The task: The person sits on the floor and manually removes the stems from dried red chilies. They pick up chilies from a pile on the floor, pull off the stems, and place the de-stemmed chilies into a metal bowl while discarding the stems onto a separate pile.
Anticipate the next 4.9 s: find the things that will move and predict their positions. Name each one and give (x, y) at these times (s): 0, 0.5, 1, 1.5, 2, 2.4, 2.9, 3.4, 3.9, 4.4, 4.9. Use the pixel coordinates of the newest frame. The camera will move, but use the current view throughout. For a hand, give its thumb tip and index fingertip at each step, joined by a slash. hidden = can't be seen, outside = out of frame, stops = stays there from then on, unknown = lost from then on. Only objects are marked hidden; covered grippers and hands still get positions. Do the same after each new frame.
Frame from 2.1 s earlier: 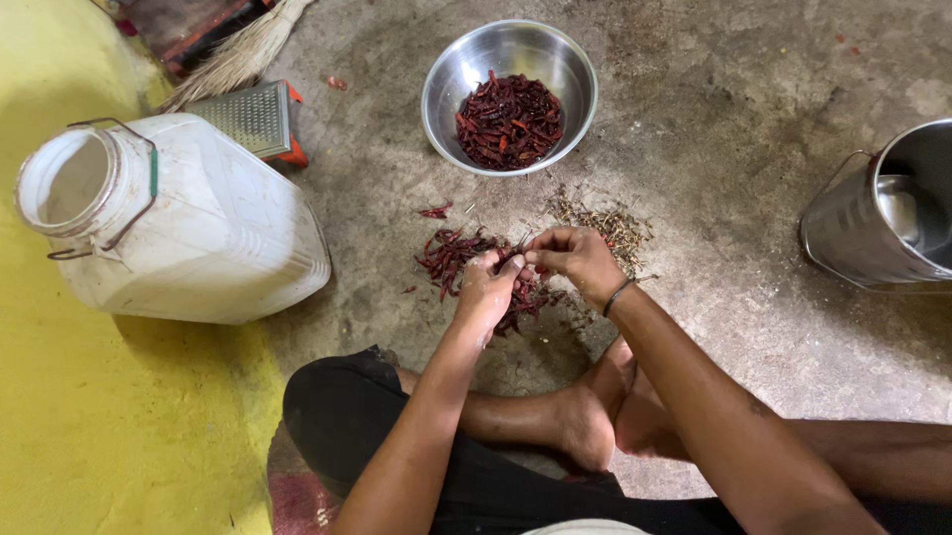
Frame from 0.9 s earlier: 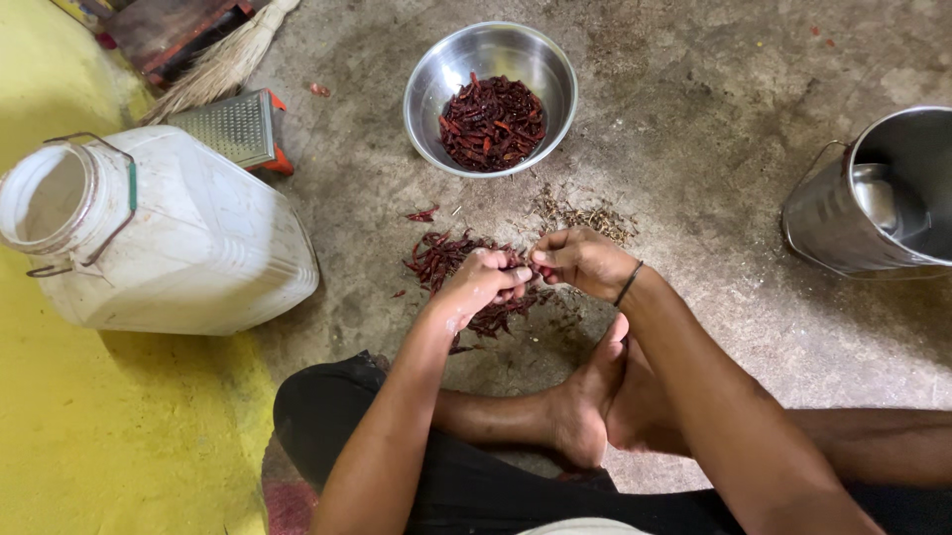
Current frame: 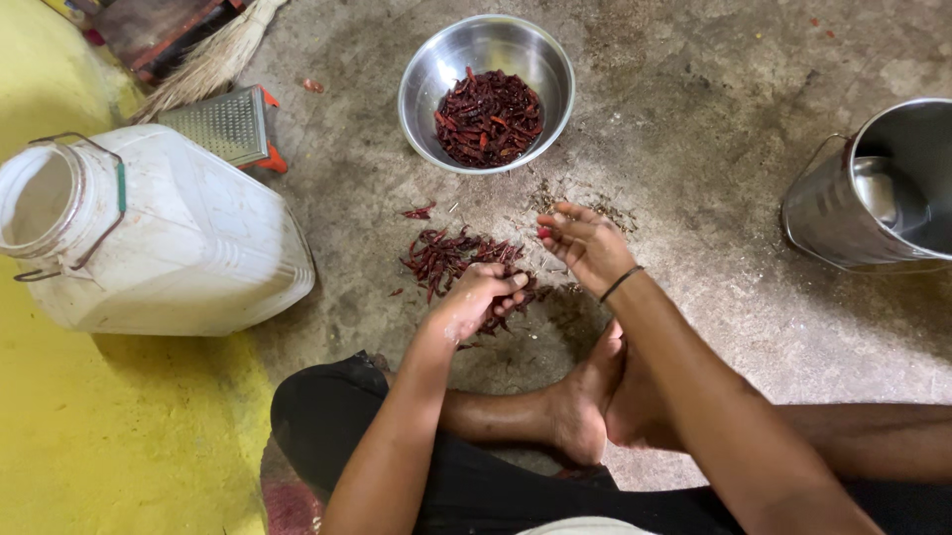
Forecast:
small handful of dried red chilies: (507, 285) (511, 297) (460, 295) (491, 193) hidden hidden hidden hidden hidden hidden hidden
handful of dried red chilies: hidden hidden hidden hidden hidden hidden hidden (489, 313) (468, 307) (470, 304) (465, 297)
left hand: (524, 277)/(522, 286) (525, 309)/(520, 317) (476, 291)/(474, 301) (505, 162)/(513, 175) (487, 270)/(491, 265) (453, 293)/(459, 290) (486, 301)/(492, 291) (491, 300)/(498, 300) (461, 292)/(466, 286) (465, 290)/(471, 288) (474, 286)/(475, 284)
right hand: (560, 225)/(553, 208) (530, 288)/(527, 291) (591, 251)/(587, 240) (608, 235)/(607, 227) (569, 242)/(563, 236) (560, 248)/(562, 241) (536, 288)/(530, 286) (513, 281)/(511, 277) (539, 260)/(540, 250) (504, 282)/(507, 268) (507, 275)/(505, 275)

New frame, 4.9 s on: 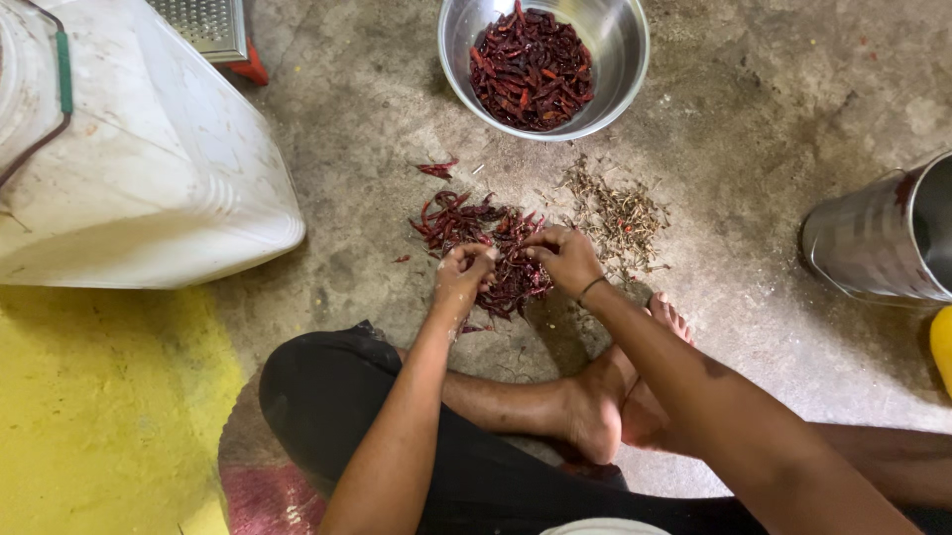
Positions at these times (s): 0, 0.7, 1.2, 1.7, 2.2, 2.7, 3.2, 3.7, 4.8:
handful of dried red chilies: (476, 267) (510, 287) (513, 275) (511, 266) (444, 256) (449, 267) (454, 278) (452, 283) (406, 299)
left hand: (492, 258)/(488, 253) (504, 274)/(510, 273) (508, 261)/(516, 253) (506, 254)/(513, 243) (444, 249)/(452, 236) (463, 327)/(453, 329) (468, 265)/(462, 262) (455, 271)/(459, 257) (401, 292)/(400, 275)
right hand: (530, 251)/(525, 250) (521, 284)/(516, 287) (528, 269)/(518, 269) (526, 263)/(518, 263) (585, 201)/(574, 196) (515, 334)/(509, 334) (566, 260)/(559, 254) (670, 287)/(673, 304) (424, 515)/(455, 500)

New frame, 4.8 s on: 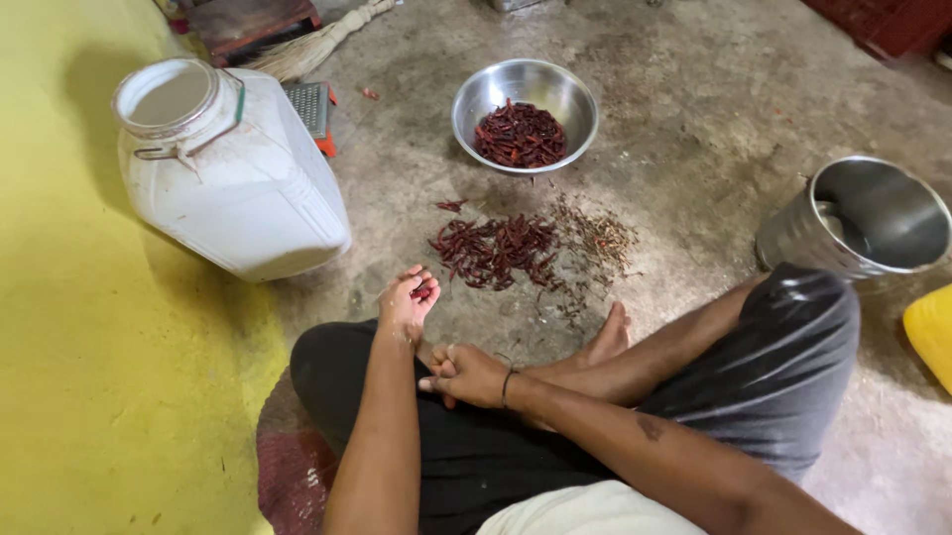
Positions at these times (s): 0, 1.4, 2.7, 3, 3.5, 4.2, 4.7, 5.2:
handful of dried red chilies: (421, 288) hidden (507, 259) (514, 262) (515, 260) (505, 281) (487, 295) (490, 285)
left hand: (417, 281)/(417, 271) (433, 208)/(443, 190) (502, 263)/(505, 258) (508, 265)/(505, 256) (504, 258)/(510, 255) (504, 267)/(513, 270) (487, 279)/(492, 275) (490, 266)/(492, 271)
right hand: (422, 384)/(445, 378) (539, 297)/(536, 302) (523, 263)/(519, 257) (521, 268)/(519, 264) (520, 260)/(514, 263) (520, 280)/(517, 279) (586, 215)/(577, 213) (524, 234)/(539, 225)

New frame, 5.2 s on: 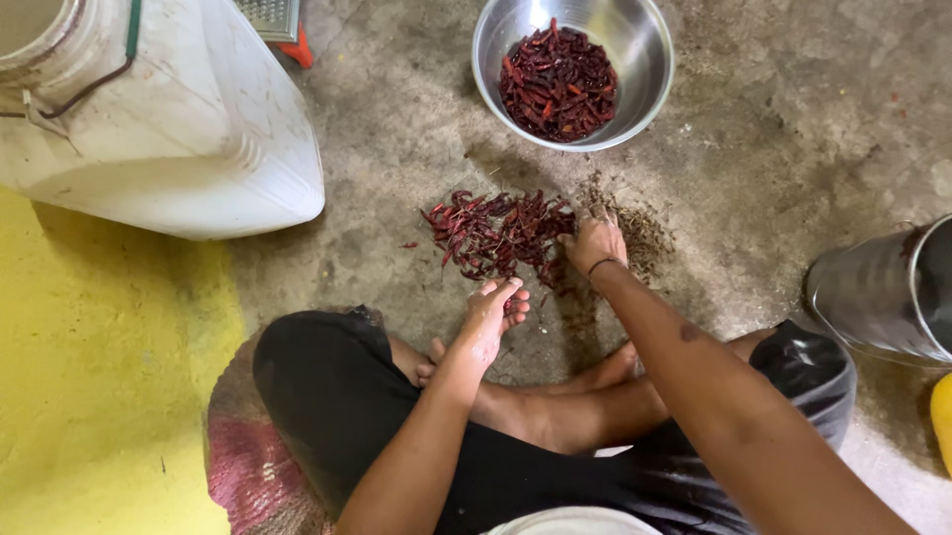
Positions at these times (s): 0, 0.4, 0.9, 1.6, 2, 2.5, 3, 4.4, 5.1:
handful of dried red chilies: (510, 305) (514, 306) (536, 303) (534, 314) (533, 311) (526, 310) (537, 311) (554, 315) (544, 307)
left hand: (514, 283)/(515, 285) (521, 280)/(524, 283) (537, 293)/(542, 293) (535, 303)/(539, 308) (534, 296)/(538, 298) (528, 290)/(535, 287) (542, 301)/(545, 306) (555, 325)/(565, 322) (555, 318)/(557, 296)
right hand: (561, 235)/(581, 225) (574, 239)/(584, 232) (544, 295)/(539, 298) (542, 310)/(534, 313) (549, 304)/(543, 301) (557, 297)/(552, 291) (550, 305)/(553, 303) (551, 322)/(546, 308) (573, 304)/(570, 296)

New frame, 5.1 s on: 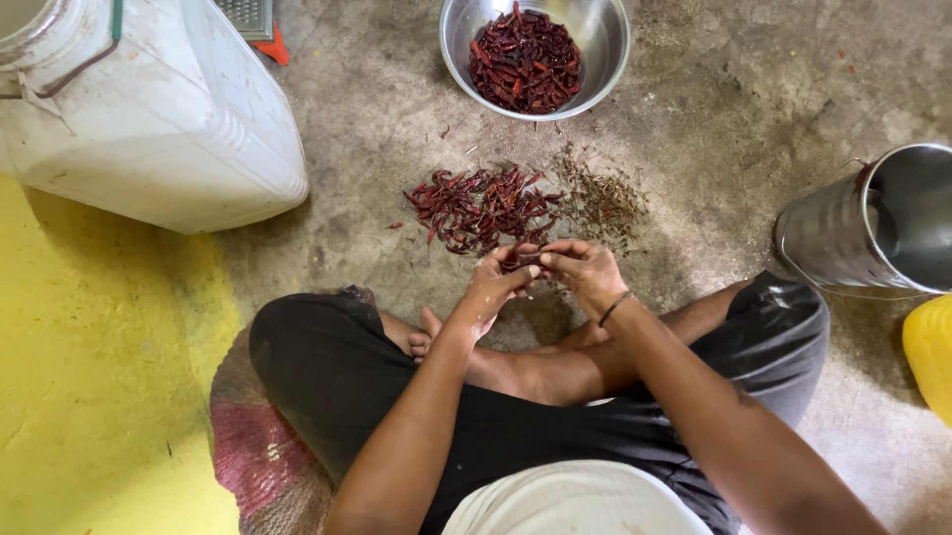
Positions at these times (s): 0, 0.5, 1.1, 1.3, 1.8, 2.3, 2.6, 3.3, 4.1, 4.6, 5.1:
handful of dried red chilies: (524, 262) (518, 269) (520, 265) (519, 263) (519, 261) (505, 262) (518, 269) (521, 274) (506, 257) (503, 257) (521, 262)
left hand: (534, 268)/(535, 250) (523, 256)/(528, 253) (523, 256)/(529, 259) (529, 262)/(536, 262) (532, 259)/(535, 266) (506, 249)/(513, 252) (526, 261)/(533, 263) (528, 266)/(533, 274) (496, 232)/(515, 236) (494, 241)/(496, 238) (515, 245)/(527, 250)
right hand: (551, 257)/(547, 250) (539, 262)/(531, 257) (536, 242)/(535, 244) (537, 239)/(537, 242) (544, 238)/(543, 241) (564, 220)/(558, 223) (555, 243)/(548, 241) (566, 237)/(559, 237) (550, 242)/(543, 236) (509, 265)/(507, 249) (535, 242)/(533, 245)

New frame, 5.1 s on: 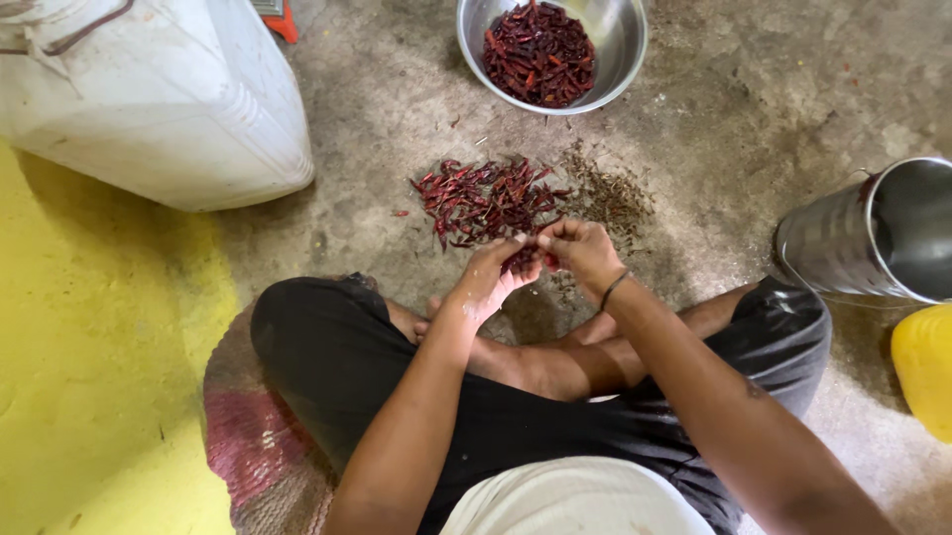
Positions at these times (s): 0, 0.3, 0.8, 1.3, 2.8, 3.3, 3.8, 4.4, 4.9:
handful of dried red chilies: (525, 257) (525, 263) (516, 250) (510, 239) (533, 265) (530, 268) (522, 276) (516, 247) (510, 236)
left hand: (521, 240)/(532, 246) (533, 254)/(533, 260) (528, 241)/(535, 251) (519, 228)/(522, 230) (532, 259)/(536, 266) (542, 271)/(543, 278) (524, 255)/(526, 261) (523, 229)/(533, 224) (514, 222)/(524, 219)
right hand: (540, 237)/(539, 241) (550, 249)/(544, 246) (613, 186)/(615, 179) (519, 188)/(497, 166) (546, 249)/(545, 246) (546, 260)/(546, 250) (544, 245)/(537, 240) (576, 204)/(570, 193) (544, 204)/(542, 201)

